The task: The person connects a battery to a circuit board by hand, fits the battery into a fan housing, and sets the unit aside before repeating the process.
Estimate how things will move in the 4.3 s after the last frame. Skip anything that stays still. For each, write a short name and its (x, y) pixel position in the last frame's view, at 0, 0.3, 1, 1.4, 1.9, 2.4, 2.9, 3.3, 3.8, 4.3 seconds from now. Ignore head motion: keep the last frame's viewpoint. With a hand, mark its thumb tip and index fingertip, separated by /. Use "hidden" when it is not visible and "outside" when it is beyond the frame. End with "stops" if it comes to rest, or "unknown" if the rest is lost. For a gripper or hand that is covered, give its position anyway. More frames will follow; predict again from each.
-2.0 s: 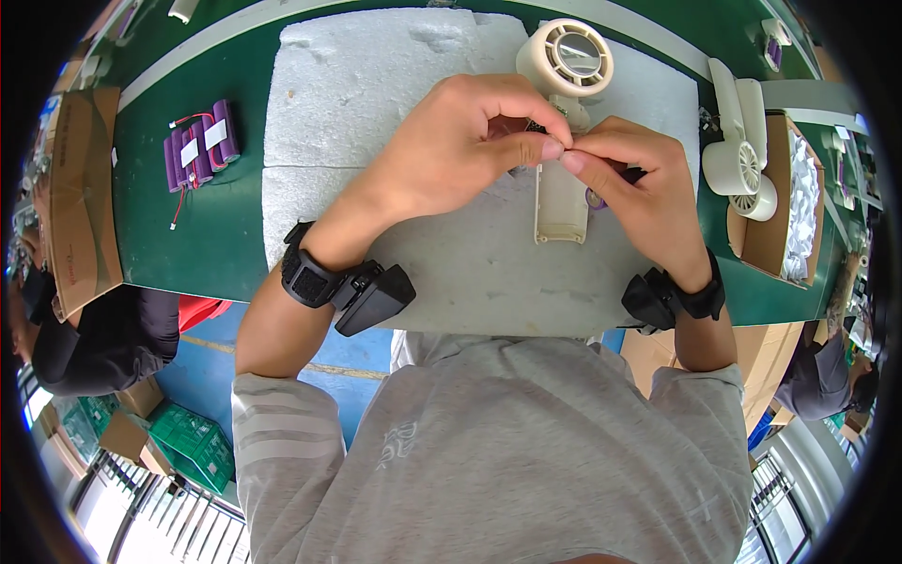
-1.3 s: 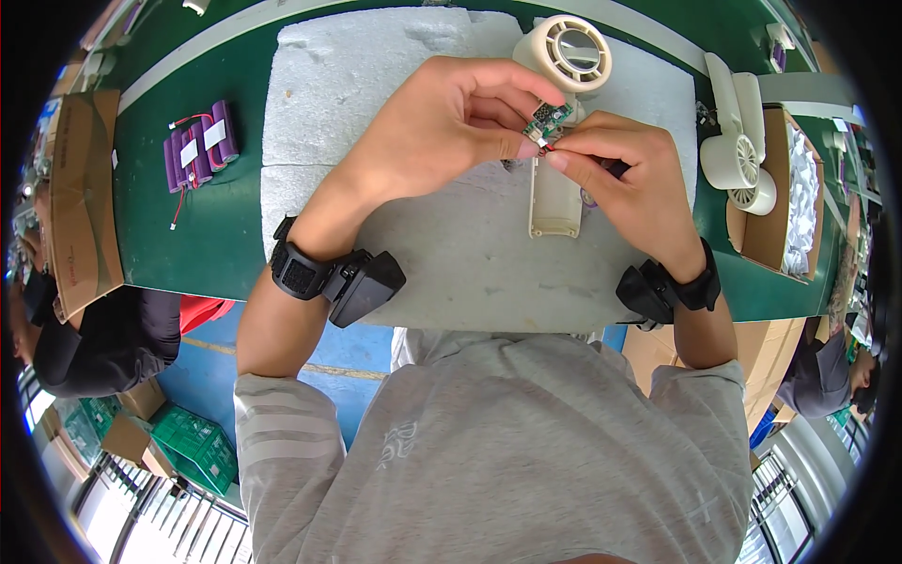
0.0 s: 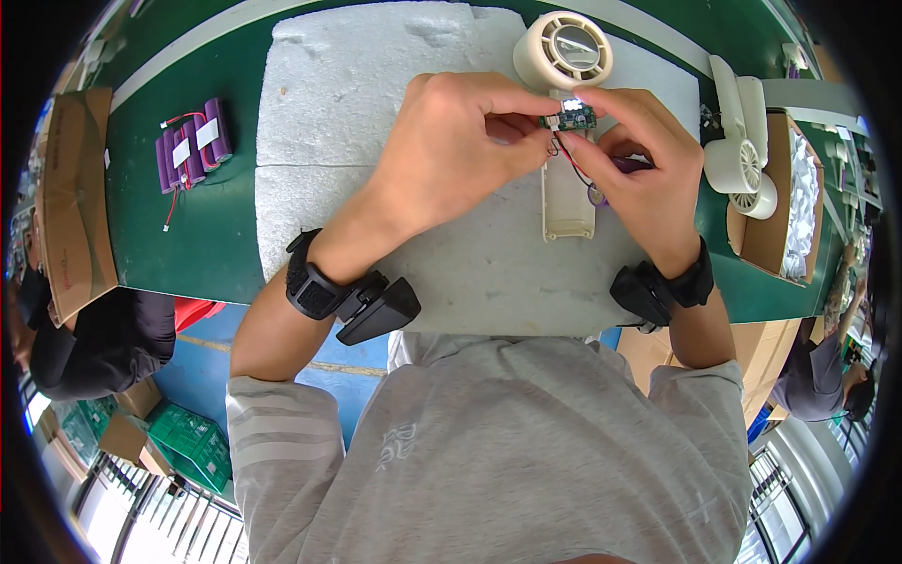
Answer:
cream handheld fan housing: (567, 96) (567, 96) (568, 111) (566, 111) (567, 113) (566, 113) (570, 109) (564, 109) stops
purple battery pack: (623, 171) (619, 170) (612, 197) (609, 199) (609, 194) (608, 196) (611, 196) (630, 192) (613, 168) (605, 164)
small green circuit board: (569, 116) (573, 119) (569, 126) (567, 133) (565, 131) (568, 129) (572, 135) (563, 127) stops
left hand: (539, 143)/(552, 107) (533, 134)/(552, 111) (550, 158)/(556, 108) (548, 161)/(555, 105) (551, 161)/(551, 106) (547, 141)/(561, 110) (542, 140)/(573, 123) (551, 157)/(575, 124) (545, 151)/(569, 125) (541, 150)/(570, 128)
right hand: (575, 140)/(578, 94) (575, 140)/(575, 94) (577, 138)/(581, 108) (577, 142)/(581, 121) (578, 139)/(578, 116) (578, 138)/(577, 112) (585, 166)/(594, 133) (634, 212)/(628, 164) (639, 175)/(641, 153) (622, 194)/(626, 183)

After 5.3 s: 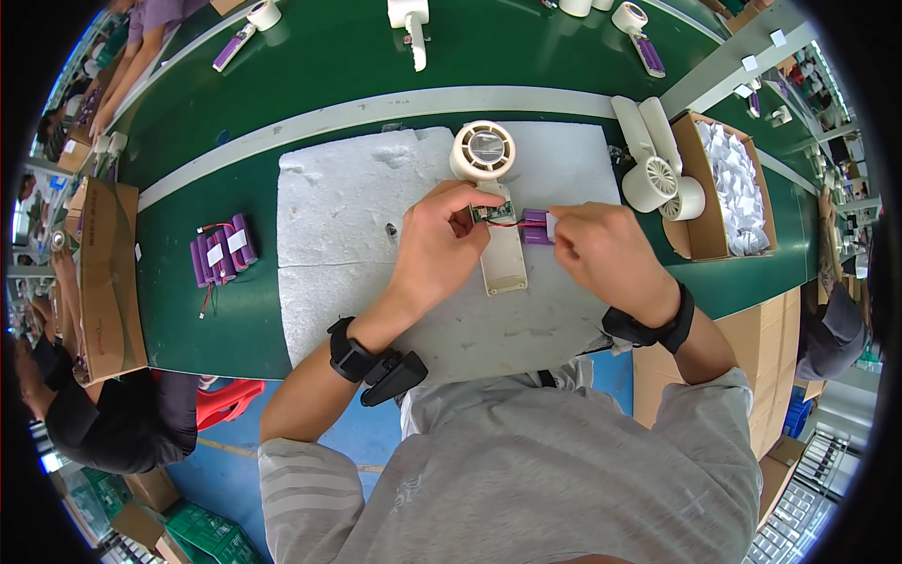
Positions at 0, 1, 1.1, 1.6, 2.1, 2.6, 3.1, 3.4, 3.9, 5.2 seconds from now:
cream handheld fan housing: (493, 200) (495, 201) (491, 202) (482, 193) (487, 191) (490, 186) (500, 188) (508, 184) (507, 181) (483, 188)
small green circuit board: (493, 211) (495, 215) (493, 216) (485, 207) (494, 213) (494, 203) (506, 198) (513, 197) (512, 191) (488, 196)
cream handheld fan housing: (413, 25) (413, 25) (413, 25) (413, 25) (413, 25) (413, 25) (366, 53) (243, 171) hidden (242, 172)
cream handheld fan housing: (572, 6) (572, 6) (572, 6) (572, 6) (571, 1) outside (445, 44) (305, 140) (263, 179) (245, 229)
left hand: (479, 226)/(499, 203) (478, 227)/(497, 202) (476, 233)/(494, 209) (474, 224)/(490, 201) (483, 221)/(500, 197) (487, 216)/(504, 192) (494, 214)/(510, 191) (497, 211)/(513, 190) (503, 207)/(516, 188) (478, 214)/(493, 186)
right hand: (563, 240)/(568, 235) (619, 214)/(616, 191) (718, 161)/(719, 160) outside (578, 5)/outside outside (406, 37)/(367, 23) (279, 150)/(249, 139) (228, 196)/(209, 159) (539, 237)/(509, 183)

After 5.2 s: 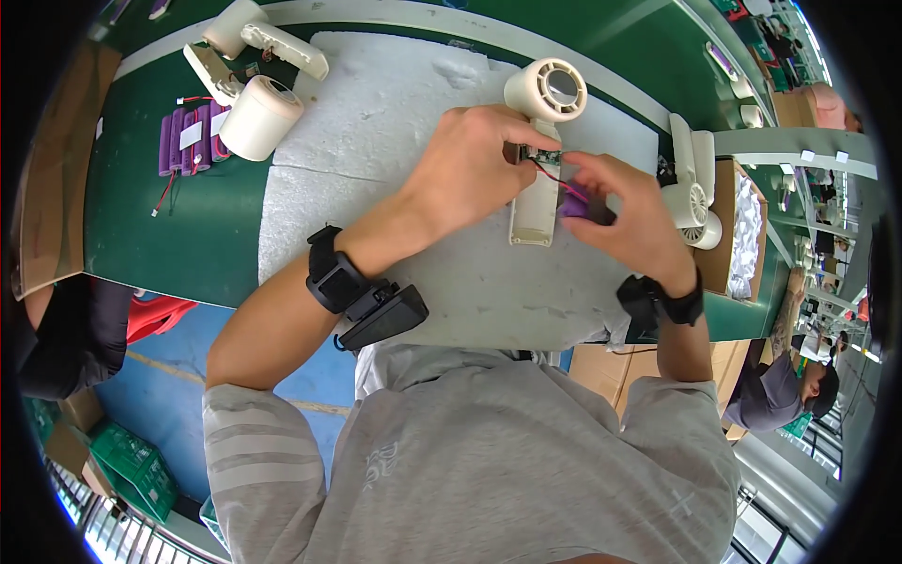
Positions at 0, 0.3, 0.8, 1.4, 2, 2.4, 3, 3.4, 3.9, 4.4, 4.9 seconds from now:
cream handheld fan housing: (540, 144) (538, 137) (557, 129) (565, 133) (563, 132) (558, 131) (562, 121) (558, 134) (560, 110) (697, 1) (697, 1)
purple battery pack: (584, 206) (584, 235) (577, 242) (545, 215) (548, 203) (545, 201) (551, 188) (548, 203) (548, 169) (684, 4) (684, 4)
left hand: (525, 168)/(550, 146) (523, 171)/(549, 147) (532, 175)/(550, 152) (525, 172)/(551, 149) (523, 171)/(549, 151) (521, 171)/(547, 151) (525, 200)/(544, 152) (521, 203)/(541, 155) (535, 159)/(552, 115) (185, 105)/(177, 78) (190, 135)/(175, 111)
right hand: (576, 213)/(567, 149) (596, 275)/(554, 170) (573, 294)/(566, 200) (537, 268)/(546, 211) (538, 259)/(542, 205) (538, 255)/(544, 207) (531, 246)/(547, 162) (525, 254)/(535, 170) (552, 188)/(570, 126) (565, 179)/(564, 128) (307, 47)/(302, 15)

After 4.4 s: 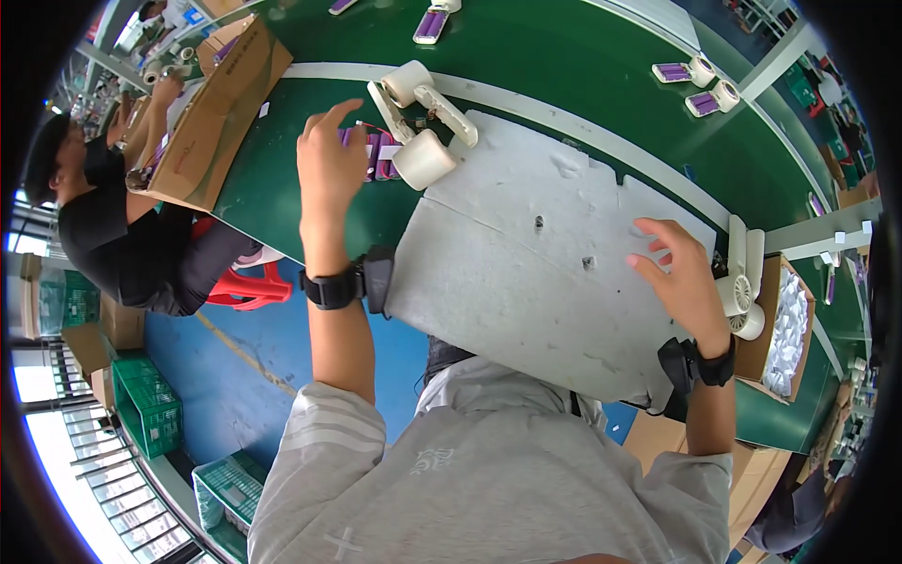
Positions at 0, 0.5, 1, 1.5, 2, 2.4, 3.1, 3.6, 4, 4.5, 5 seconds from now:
cream handheld fan housing: (428, 97) (426, 95) (617, 197) (640, 239) stops
purple battery pack: (348, 145) (341, 150) (299, 151) (671, 268) (645, 273) (647, 279) (633, 292) (630, 293) (681, 276) (667, 294) (664, 293)
small green circuit board: hidden hidden (593, 214) (592, 236) (609, 248) (611, 241) (609, 245) (609, 246) (611, 251) stops
left hand: (361, 126)/(359, 103) (348, 152)/(338, 127) (294, 150)/(288, 131) (632, 281)/(653, 221) (608, 276)/(615, 243) (605, 257)/(614, 244) (590, 258)/(616, 249) (595, 260)/(613, 257) (605, 274)/(616, 263) (626, 260)/(622, 262) (616, 271)/(629, 253)
right hand: (635, 260)/(639, 218) (460, 117)/(459, 89) (649, 231)/(628, 226) (668, 250)/(648, 247) (625, 261)/(639, 250) (625, 265)/(639, 256) (615, 273)/(626, 264) (621, 279)/(625, 267) (651, 260)/(661, 250) (634, 274)/(639, 265) (633, 272)/(635, 261)

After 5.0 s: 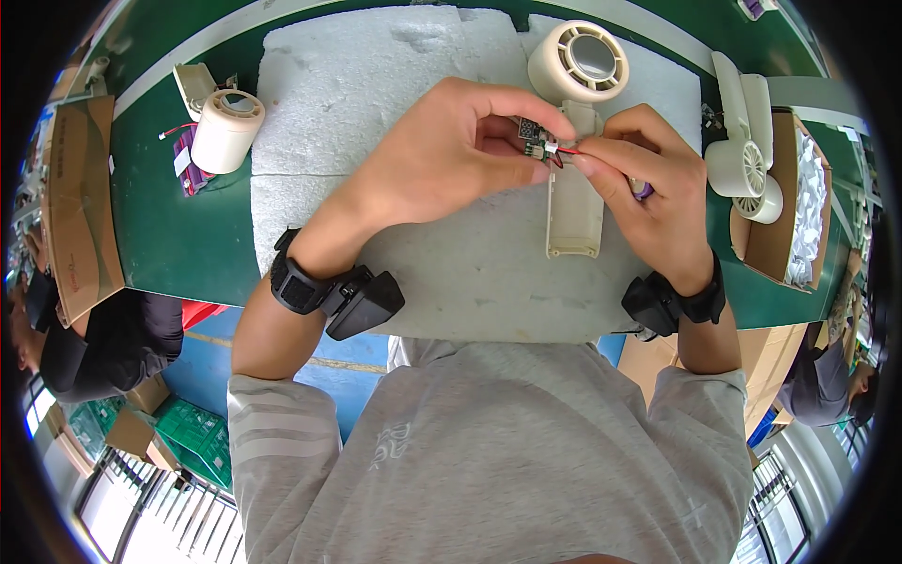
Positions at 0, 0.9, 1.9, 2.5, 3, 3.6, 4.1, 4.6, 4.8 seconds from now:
purple battery pack: (638, 186) (636, 185) (625, 170) (626, 162) (625, 158) (641, 163) (642, 172) (640, 174) (642, 160)
small green circuit board: (537, 140) (551, 127) (578, 129) (580, 127) (580, 132) (582, 140) (582, 146) (583, 142) (580, 153)
left hand: (552, 172)/(568, 136) (537, 161)/(558, 119) (547, 147)/(568, 113) (540, 147)/(565, 117) (546, 150)/(566, 121) (555, 164)/(576, 113) (558, 171)/(581, 124) (556, 152)/(577, 125) (554, 146)/(593, 135)
right hand: (582, 163)/(581, 146) (582, 167)/(586, 160) (579, 149)/(592, 108) (578, 150)/(591, 105) (577, 148)/(590, 105) (597, 150)/(602, 123) (597, 150)/(602, 134) (596, 150)/(602, 132) (603, 143)/(619, 135)

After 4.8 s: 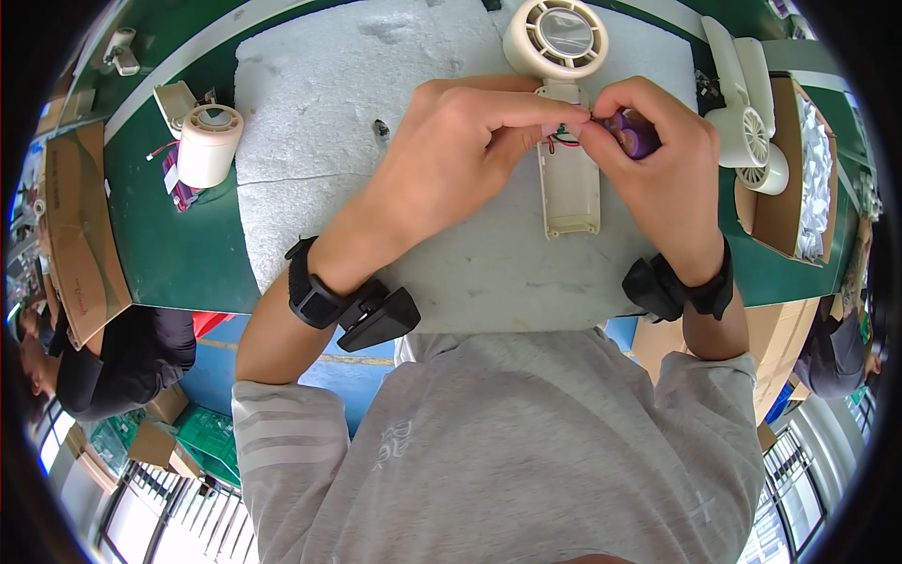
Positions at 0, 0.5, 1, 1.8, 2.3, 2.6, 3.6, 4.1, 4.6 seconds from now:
cream handheld fan housing: (564, 104) (527, 86) (517, 83) (518, 83) (520, 79) (517, 85) (516, 79) stops
purple battery pack: (633, 134) (610, 147) (583, 125) (562, 124) (580, 123) (590, 129) (586, 208) (535, 209) (530, 182)
small green circuit board: (562, 131) (528, 102) (517, 98) (507, 101) (509, 95) (512, 100) (519, 103) (532, 104) (532, 105)
left hand: (538, 126)/(578, 111) (502, 128)/(544, 95) (492, 120)/(527, 86) (479, 122)/(510, 86) (484, 116)/(515, 82) (486, 118)/(515, 82) (506, 131)/(528, 84) (504, 128)/(533, 86) (504, 123)/(529, 89)
right hand: (590, 118)/(606, 109) (605, 157)/(592, 120) (607, 140)/(612, 128) (592, 146)/(606, 144) (632, 148)/(630, 134) (830, 175)/(840, 162) (608, 289)/(540, 164) (540, 255)/(522, 161) (546, 230)/(535, 166)

